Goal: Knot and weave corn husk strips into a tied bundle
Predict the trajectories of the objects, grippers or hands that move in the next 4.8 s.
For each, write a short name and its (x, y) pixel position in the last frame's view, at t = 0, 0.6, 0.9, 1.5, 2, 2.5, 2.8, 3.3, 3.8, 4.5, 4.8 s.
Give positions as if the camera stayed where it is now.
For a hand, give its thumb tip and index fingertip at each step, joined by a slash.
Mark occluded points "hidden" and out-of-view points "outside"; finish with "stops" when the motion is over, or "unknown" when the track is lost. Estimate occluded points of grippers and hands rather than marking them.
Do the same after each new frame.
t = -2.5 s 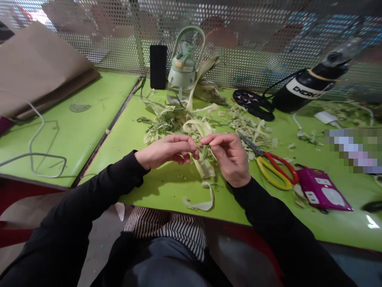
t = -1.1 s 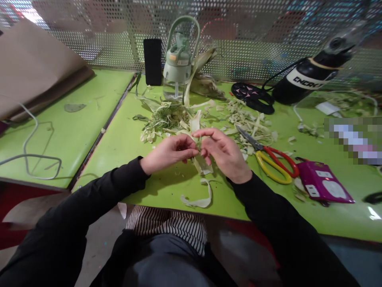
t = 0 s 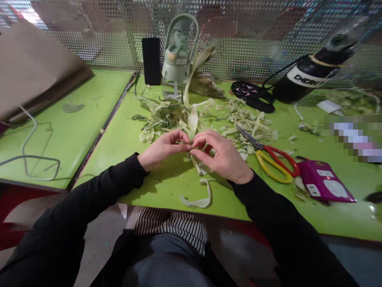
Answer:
left hand: (193, 147)/(187, 143) (187, 146)/(195, 147) (190, 150)/(199, 149) (182, 146)/(198, 139) (185, 142)/(193, 135) (185, 138)/(185, 138) (192, 144)/(189, 148) (189, 134)/(187, 143) (187, 134)/(183, 144) (195, 150)/(188, 147) (194, 147)/(184, 144)
right hand: (192, 150)/(194, 149) (192, 146)/(190, 149) (191, 146)/(191, 148) (191, 144)/(192, 147) (193, 143)/(195, 144) (198, 144)/(207, 155) (206, 132)/(202, 144) (202, 135)/(206, 143) (189, 146)/(193, 153) (195, 145)/(189, 140) (195, 145)/(196, 148)

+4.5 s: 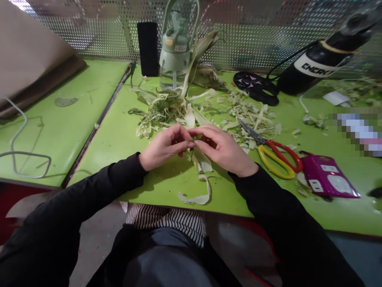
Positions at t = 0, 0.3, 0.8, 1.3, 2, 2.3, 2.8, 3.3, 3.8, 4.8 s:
knotted corn husk bundle: (192, 128) (191, 129) (192, 129) (192, 129) (192, 130) (191, 133) (191, 133) (190, 130) (197, 135) (204, 129)
left hand: (194, 145)/(187, 142) (193, 142)/(183, 139) (185, 143)/(188, 141) (185, 141)/(192, 133) (185, 139)/(192, 130) (185, 139)/(193, 129) (184, 140)/(193, 129) (183, 137)/(187, 134) (189, 141)/(183, 146) (197, 149)/(194, 140)
right hand: (195, 140)/(188, 135) (194, 140)/(195, 143) (193, 138)/(189, 138) (192, 142)/(193, 145) (190, 141)/(192, 138) (192, 137)/(192, 137) (192, 138)/(192, 138) (197, 138)/(200, 143) (203, 135)/(201, 143) (224, 163)/(221, 164)

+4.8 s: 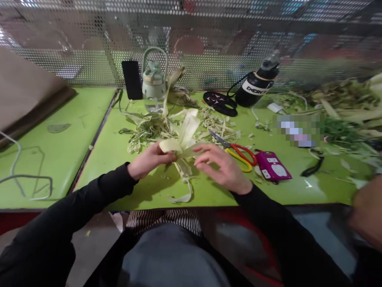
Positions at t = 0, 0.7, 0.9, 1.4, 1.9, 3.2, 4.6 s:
knotted corn husk bundle: (181, 142) (191, 141) (186, 142) (186, 138) (190, 133) (181, 135) (179, 139)
left hand: (178, 157)/(175, 151) (183, 148)/(182, 154) (175, 151)/(175, 156) (182, 155)/(181, 152) (183, 157)/(184, 151) (177, 144)/(171, 146) (175, 148)/(174, 146)
right hand: (196, 166)/(196, 167) (188, 154)/(185, 158) (194, 139)/(194, 146) (191, 137)/(195, 143) (186, 131)/(193, 133) (189, 135)/(193, 141) (181, 144)/(179, 134)

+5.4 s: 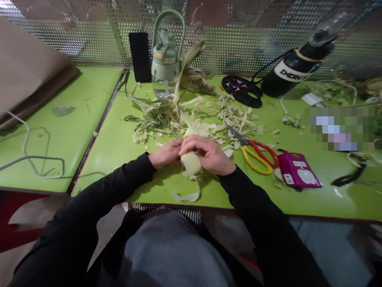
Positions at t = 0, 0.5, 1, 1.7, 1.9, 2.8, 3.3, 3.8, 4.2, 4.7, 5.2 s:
knotted corn husk bundle: (192, 155) (198, 130) (199, 129) (201, 122) (204, 125) (205, 135) (203, 138) (200, 132) (196, 130) (194, 126) (194, 132)
scissors with red and yellow handles: (251, 147) (251, 147) (251, 147) (251, 147) (251, 147) (251, 147) (251, 147) (249, 147) (261, 141) (237, 147) (228, 150)
left hand: (192, 148)/(191, 149) (188, 138)/(192, 149) (187, 130)/(188, 145) (190, 134)/(192, 143) (195, 138)/(195, 149) (194, 148)/(192, 154) (209, 143)/(204, 148) (195, 127)/(197, 140) (198, 121)/(189, 142) (195, 123)/(196, 133) (196, 122)/(190, 143)
right hand: (185, 151)/(184, 152) (200, 126)/(204, 133) (212, 128)/(215, 129) (208, 123)/(213, 127) (212, 119)/(216, 125) (203, 129)/(201, 132) (209, 125)/(204, 126) (258, 157)/(256, 151) (259, 152)/(266, 149) (223, 156)/(231, 142) (215, 158)/(221, 145)

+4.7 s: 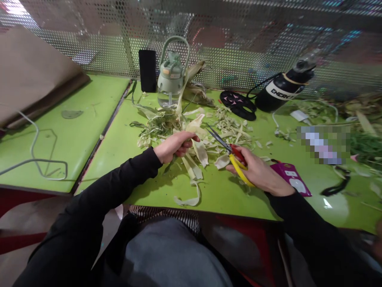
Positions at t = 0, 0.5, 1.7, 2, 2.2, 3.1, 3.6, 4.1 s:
knotted corn husk bundle: (195, 134) (196, 139) (188, 138) (188, 130) (191, 131) (199, 132) (198, 134) (196, 134)
scissors with red and yellow handles: (234, 155) (226, 158) (231, 138) (243, 140) stops
left hand: (196, 131)/(197, 141) (198, 130)/(192, 150) (187, 132)/(196, 132) (189, 130)/(191, 128) (189, 131)/(184, 133) (196, 137)/(193, 136) (194, 134)/(191, 136) (193, 129)/(190, 133)
right hand: (221, 163)/(229, 150) (214, 165)/(220, 152) (218, 143)/(219, 142) (183, 142)/(186, 147) (189, 139)/(191, 146) (196, 138)/(198, 143) (196, 137)/(198, 142) (195, 140)/(197, 145)

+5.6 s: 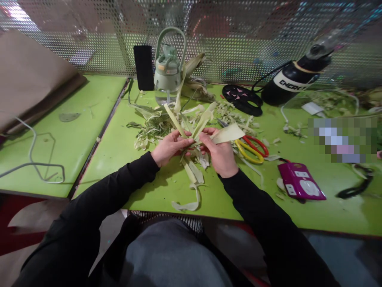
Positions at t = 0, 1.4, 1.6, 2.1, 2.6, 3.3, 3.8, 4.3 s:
knotted corn husk bundle: (196, 135) (197, 136) (192, 131) (186, 126) (194, 131) (196, 135) (196, 131) (201, 133)
left hand: (192, 140)/(189, 137) (189, 138)/(192, 138) (186, 134)/(186, 135) (181, 129)/(181, 130) (187, 133)/(187, 134) (194, 142)/(193, 140) (185, 133)/(186, 129) (191, 138)/(193, 134)
right hand: (199, 132)/(203, 133) (210, 128)/(205, 131) (209, 128)/(204, 130) (189, 145)/(192, 148) (195, 137)/(197, 143) (206, 131)/(218, 118) (215, 124)/(214, 133) (218, 124)/(217, 127)

